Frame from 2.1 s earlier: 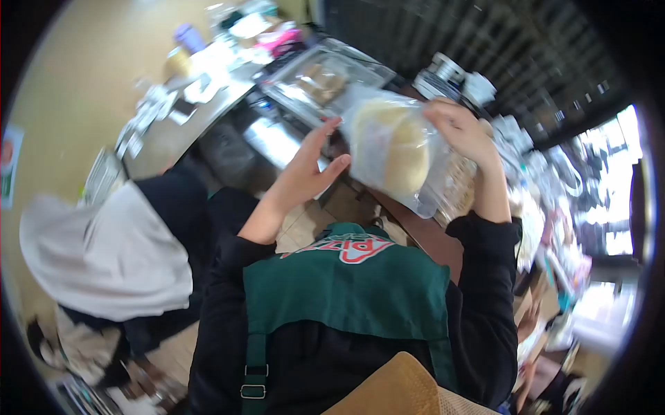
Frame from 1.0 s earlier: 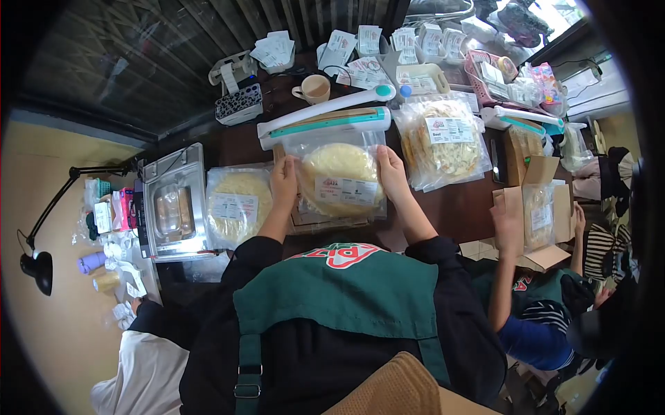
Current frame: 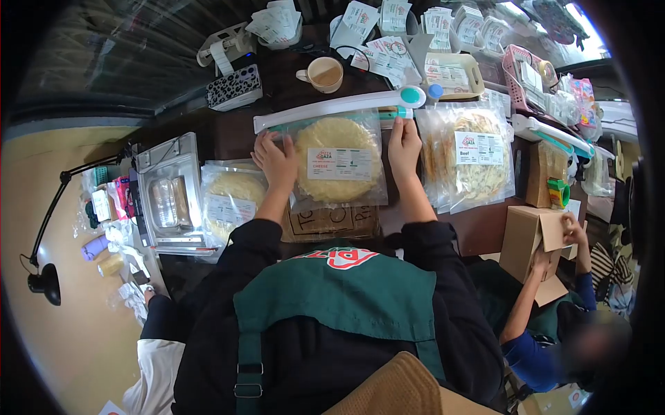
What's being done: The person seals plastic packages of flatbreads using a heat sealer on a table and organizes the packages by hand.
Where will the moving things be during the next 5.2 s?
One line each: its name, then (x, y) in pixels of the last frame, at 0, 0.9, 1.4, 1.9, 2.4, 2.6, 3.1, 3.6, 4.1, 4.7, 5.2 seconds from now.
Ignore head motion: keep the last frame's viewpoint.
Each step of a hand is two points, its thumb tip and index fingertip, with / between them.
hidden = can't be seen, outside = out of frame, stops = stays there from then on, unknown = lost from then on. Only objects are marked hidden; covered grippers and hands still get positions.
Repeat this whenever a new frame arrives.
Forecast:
left hand: (293, 140)/(277, 132) (360, 167)/(354, 138) (325, 222)/(316, 195) (315, 223)/(312, 201) (313, 222)/(313, 205) (313, 221)/(312, 205) (312, 220)/(311, 205) (311, 219)/(311, 207) (313, 220)/(313, 207) (244, 211)/(236, 186) (203, 220)/(204, 221)
right hand: (396, 119)/(395, 129) (299, 98)/(325, 109) (299, 98)/(325, 107) (299, 100)/(325, 108) (298, 98)/(325, 110) (297, 97)/(324, 108) (296, 96)/(322, 108) (297, 98)/(322, 108) (301, 98)/(326, 104) (332, 156)/(355, 134) (374, 176)/(367, 174)

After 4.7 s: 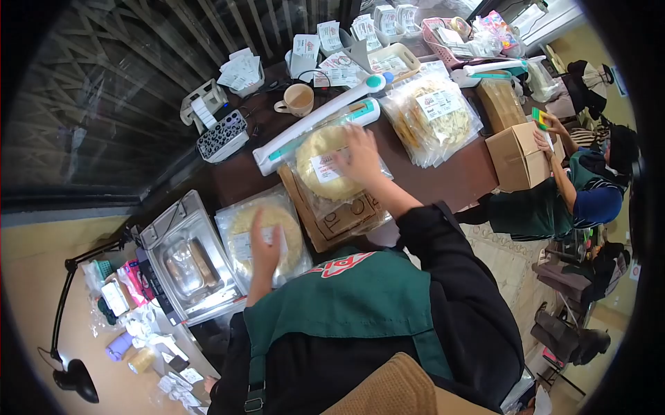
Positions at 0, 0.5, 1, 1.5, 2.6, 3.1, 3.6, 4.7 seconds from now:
flatbread in labeled plastic bag: (334, 163) (333, 160) (465, 172) (463, 185) (437, 183) stops
flatbread in labeled plastic bag: (264, 239) (264, 239) (264, 239) (265, 241) (412, 201) (355, 176) (334, 164) (337, 160)
left hand: (278, 226)/(262, 208) (231, 267)/(232, 270) (236, 277)/(239, 280) (227, 281)/(229, 282) (335, 214)/(357, 199) (306, 159)/(299, 162) (285, 150)/(285, 159) (370, 164)/(348, 136)
right hand: (335, 151)/(346, 127) (373, 159)/(365, 161) (522, 169)/(509, 160) (504, 191)/(496, 186) (439, 161)/(423, 173) (377, 127)/(377, 141) (356, 114)/(359, 128) (298, 117)/(315, 121)

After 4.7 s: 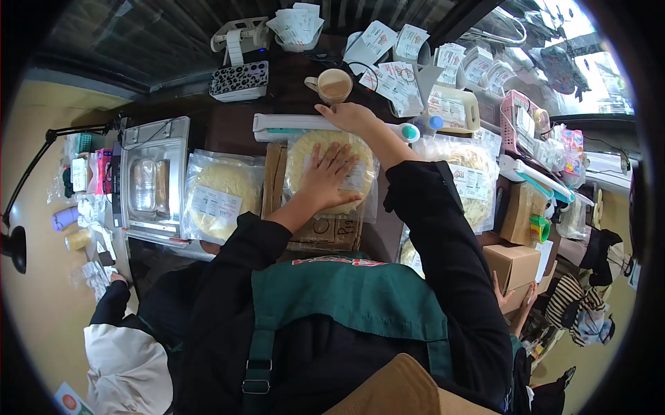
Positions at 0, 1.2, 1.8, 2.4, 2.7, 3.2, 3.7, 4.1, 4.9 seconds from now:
flatbread in labeled plastic bag: (330, 171) (330, 173) (330, 173) (330, 173) (330, 173) (330, 173) (330, 173) (330, 173) (355, 202)
left hand: (359, 197)/(356, 156) (299, 209)/(284, 185) (294, 209)/(285, 191) (294, 209)/(286, 191) (293, 209)/(285, 191) (295, 209)/(285, 191) (291, 211)/(285, 199) (289, 213)/(287, 202) (183, 219)/(182, 217)
right hand: (317, 107)/(336, 119) (324, 107)/(343, 120) (324, 109)/(344, 121) (323, 107)/(344, 121) (322, 107)/(343, 121) (319, 107)/(339, 117) (320, 107)/(339, 113) (340, 121)/(348, 105) (396, 239)/(390, 221)

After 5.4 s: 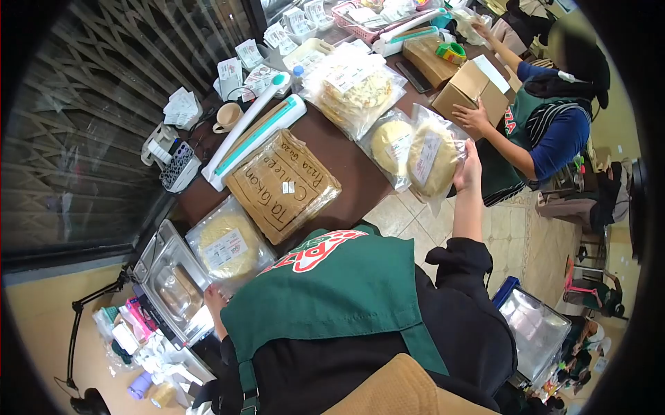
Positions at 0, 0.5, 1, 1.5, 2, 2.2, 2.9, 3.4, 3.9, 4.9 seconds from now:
flatbread in labeled plastic bag: (433, 157) (398, 144) (400, 138) stops
flatbread in labeled plastic bag: (229, 245) (228, 246) (211, 232) (265, 208) (285, 182) (277, 173) (268, 161) stops
left hand: (212, 283)/(214, 284) (218, 289)/(225, 294) (190, 249)/(193, 233) (179, 217)/(206, 207) (232, 182)/(233, 183) (228, 172)/(227, 177) (286, 160)/(274, 142) (287, 160)/(271, 141) (288, 200)/(276, 185) unknown
right hand: (468, 140)/(461, 133) (439, 148)/(435, 153) (299, 158)/(298, 131) (262, 175)/(265, 187) (293, 134)/(292, 144) (284, 131)/(294, 135) (225, 99)/(233, 95) (225, 130)/(246, 128) stops

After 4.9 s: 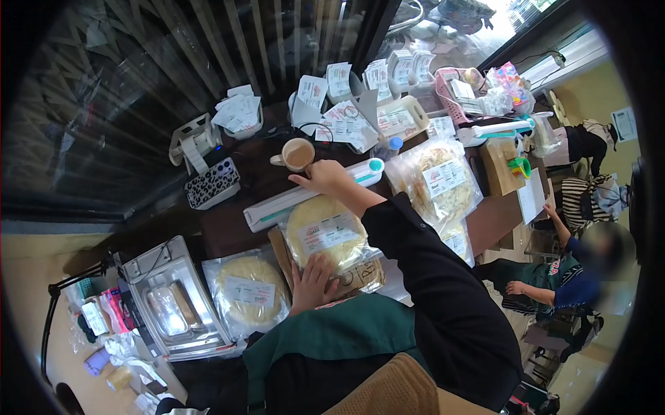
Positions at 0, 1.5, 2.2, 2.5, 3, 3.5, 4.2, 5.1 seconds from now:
flatbread in labeled plastic bag: (325, 233) (325, 233) (329, 234) (433, 270) (458, 252) (448, 249) stops
flatbread in labeled plastic bag: (248, 290) (248, 290) (248, 290) (247, 284) (239, 291) (336, 347) (333, 256) (325, 232)
right hand: (293, 179)/(316, 181) (307, 177)/(315, 174) (373, 243)/(366, 243) (493, 270)/(483, 254) (502, 260)/(494, 251) (373, 338)/(376, 315) (369, 220)/(363, 227) (363, 186)/(365, 192)

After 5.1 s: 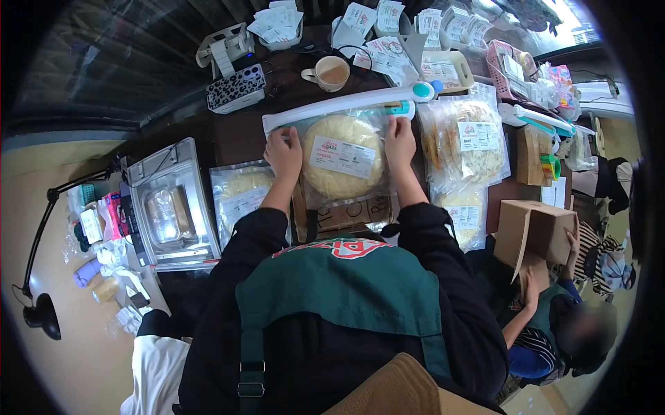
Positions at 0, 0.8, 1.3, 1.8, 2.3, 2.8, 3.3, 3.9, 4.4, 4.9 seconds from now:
flatbread in labeled plastic bag: (343, 157) (339, 158) (341, 158) (341, 158) (341, 158) (341, 158) (341, 158) (342, 154) (477, 242) (467, 254)
left hand: (295, 130)/(287, 129) (362, 179)/(357, 149) (328, 212)/(326, 189) (325, 212)/(325, 191) unknown
right hand: (394, 117)/(394, 125) (312, 97)/(336, 107) (312, 95)/(336, 106) (311, 96)/(336, 106) (311, 96)/(336, 106) (311, 95)/(336, 106) (319, 93)/(336, 96) (384, 170)/(391, 166) (504, 243)/(499, 227) (498, 264)/(494, 250)

